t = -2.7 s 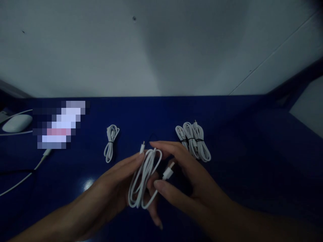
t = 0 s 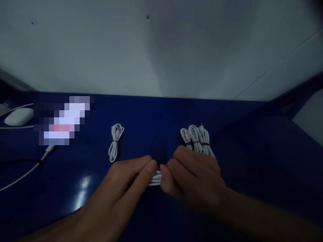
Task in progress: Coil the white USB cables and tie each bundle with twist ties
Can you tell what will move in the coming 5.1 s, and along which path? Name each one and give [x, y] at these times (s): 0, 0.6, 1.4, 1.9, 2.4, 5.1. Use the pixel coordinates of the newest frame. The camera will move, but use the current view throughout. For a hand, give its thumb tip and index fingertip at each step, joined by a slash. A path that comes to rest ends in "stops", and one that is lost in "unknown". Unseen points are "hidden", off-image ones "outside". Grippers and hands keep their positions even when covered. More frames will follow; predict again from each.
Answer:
coiled white USB cable: [156, 178] [160, 180] [161, 172] [160, 194] hidden [176, 199]
black twist tie: [159, 138] [159, 138] hidden hidden hidden [153, 198]
left hand: [162, 161]/[146, 192] [160, 175]/[160, 196] [169, 178]/[170, 191] [158, 180]/[163, 210] [171, 192]/[163, 216] [155, 184]/[162, 177]

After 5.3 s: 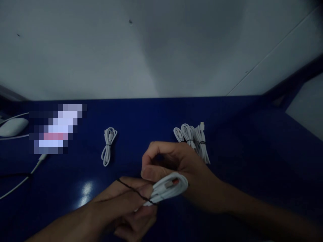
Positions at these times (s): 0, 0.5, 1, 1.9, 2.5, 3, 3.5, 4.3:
coiled white USB cable: [160, 192] [147, 178] [137, 168] [146, 166] [146, 167] [140, 161] [146, 158] [143, 153]
black twist tie: [138, 192] [136, 186] [134, 176] [142, 169] [141, 172] [136, 167] [140, 164] [138, 156]
left hand: [150, 192]/[160, 186] [144, 169]/[123, 208] [119, 154]/[120, 206] [139, 159]/[137, 198] [140, 162]/[139, 201] [136, 156]/[123, 191] [140, 157]/[148, 181] [149, 161]/[149, 152]
right hand: [135, 187]/[145, 178] [145, 170]/[148, 169] [144, 165]/[146, 163] [143, 185]/[154, 173] [139, 180]/[153, 194] [143, 169]/[146, 189] [145, 157]/[149, 179] [143, 153]/[134, 164]

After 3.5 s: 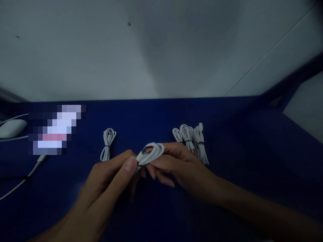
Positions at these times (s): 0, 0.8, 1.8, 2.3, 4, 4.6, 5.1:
coiled white USB cable: [145, 158] [142, 154] [138, 149] [138, 150] [142, 163] [141, 168] [147, 168]
black twist tie: [139, 164] [137, 156] [144, 151] [144, 151] [150, 154] [147, 164] [156, 172]
left hand: [139, 158]/[147, 181] [148, 161]/[148, 152] [146, 156]/[144, 147] [145, 158]/[142, 149] [141, 155]/[150, 157] [150, 168]/[149, 165] [155, 187]/[146, 179]
right hand: [144, 158]/[148, 179] [141, 153]/[133, 165] [142, 155]/[141, 174] [142, 153]/[139, 168] unknown

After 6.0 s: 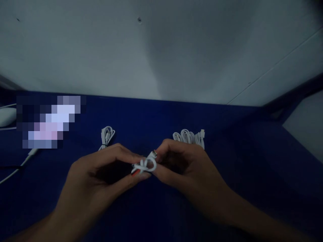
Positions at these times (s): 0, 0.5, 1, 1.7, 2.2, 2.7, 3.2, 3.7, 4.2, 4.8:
coiled white USB cable: [145, 165] [142, 166] [141, 174] [140, 171] [143, 176] [138, 178] [143, 173] [143, 174] [142, 172] [137, 158]
black twist tie: [139, 168] [147, 163] [141, 161] hidden hidden [142, 177] [144, 167] [148, 171] [150, 171] [149, 160]
left hand: [150, 173]/[147, 168] [147, 172]/[140, 173] [135, 154]/[134, 136] [142, 170]/[147, 168] [142, 174]/[149, 170] [142, 164]/[145, 155] [129, 164]/[146, 160] [150, 177]/[144, 187] [145, 172]/[144, 182] [142, 164]/[147, 158]
right hand: [144, 170]/[151, 171] [151, 162]/[151, 171] [147, 161]/[150, 167] [143, 176]/[146, 171] [141, 179]/[148, 175] [153, 179]/[153, 193] [145, 175]/[157, 178] [149, 175]/[157, 185] [148, 177]/[152, 177] [149, 166]/[155, 168]

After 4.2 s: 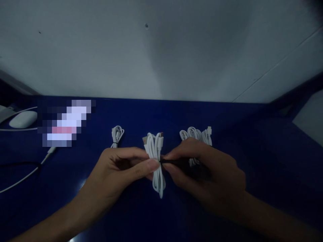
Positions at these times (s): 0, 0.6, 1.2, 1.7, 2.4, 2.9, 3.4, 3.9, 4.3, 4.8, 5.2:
coiled white USB cable: [156, 163] [150, 151] [152, 153] [157, 162] [160, 158] [156, 152] [158, 156] [158, 155] [153, 155] [156, 157] [159, 161]
black twist tie: [165, 161] [163, 152] [167, 156] [170, 159] [165, 161] [161, 162] [161, 162] [162, 157] [157, 156] [158, 157] [162, 162]
left hand: [159, 164]/[159, 172] [156, 157]/[159, 152] [158, 162]/[161, 165] [157, 159]/[166, 166] [158, 159]/[167, 151] [159, 161]/[157, 155] [158, 161]/[161, 162] [156, 158]/[164, 153] [156, 156]/[158, 151] [154, 165]/[150, 163] [153, 169]/[154, 171]
right hand: [163, 167]/[167, 166] [163, 157]/[168, 159] [161, 168]/[168, 161] [165, 163]/[168, 164] [167, 160]/[168, 173] [161, 169]/[165, 171] [163, 160]/[166, 164] [163, 160]/[173, 163] [165, 158]/[164, 163] [168, 165]/[161, 162] [167, 157]/[173, 169]

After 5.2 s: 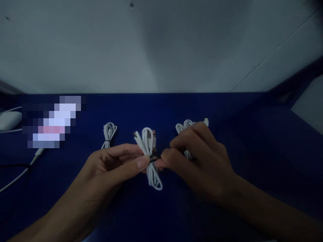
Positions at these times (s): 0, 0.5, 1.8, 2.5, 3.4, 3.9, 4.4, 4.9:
coiled white USB cable: [150, 158] [151, 156] [145, 161] [147, 160] [150, 160] [156, 167] [162, 153] [163, 153]
black twist tie: [153, 159] [152, 154] [148, 161] [148, 159] [150, 162] [154, 167] [154, 158] [157, 154]
left hand: [145, 166]/[144, 169] [148, 155]/[156, 154] [146, 153]/[149, 161] [149, 166]/[149, 159] [148, 163]/[153, 169] [154, 163]/[165, 190] [156, 162]/[164, 180] [156, 161]/[170, 179]
right hand: [157, 153]/[165, 165] [152, 155]/[160, 169] [151, 161]/[164, 166] [152, 158]/[161, 167] [148, 166]/[164, 158] [151, 170]/[152, 162] [145, 174]/[160, 166] [147, 173]/[164, 165]

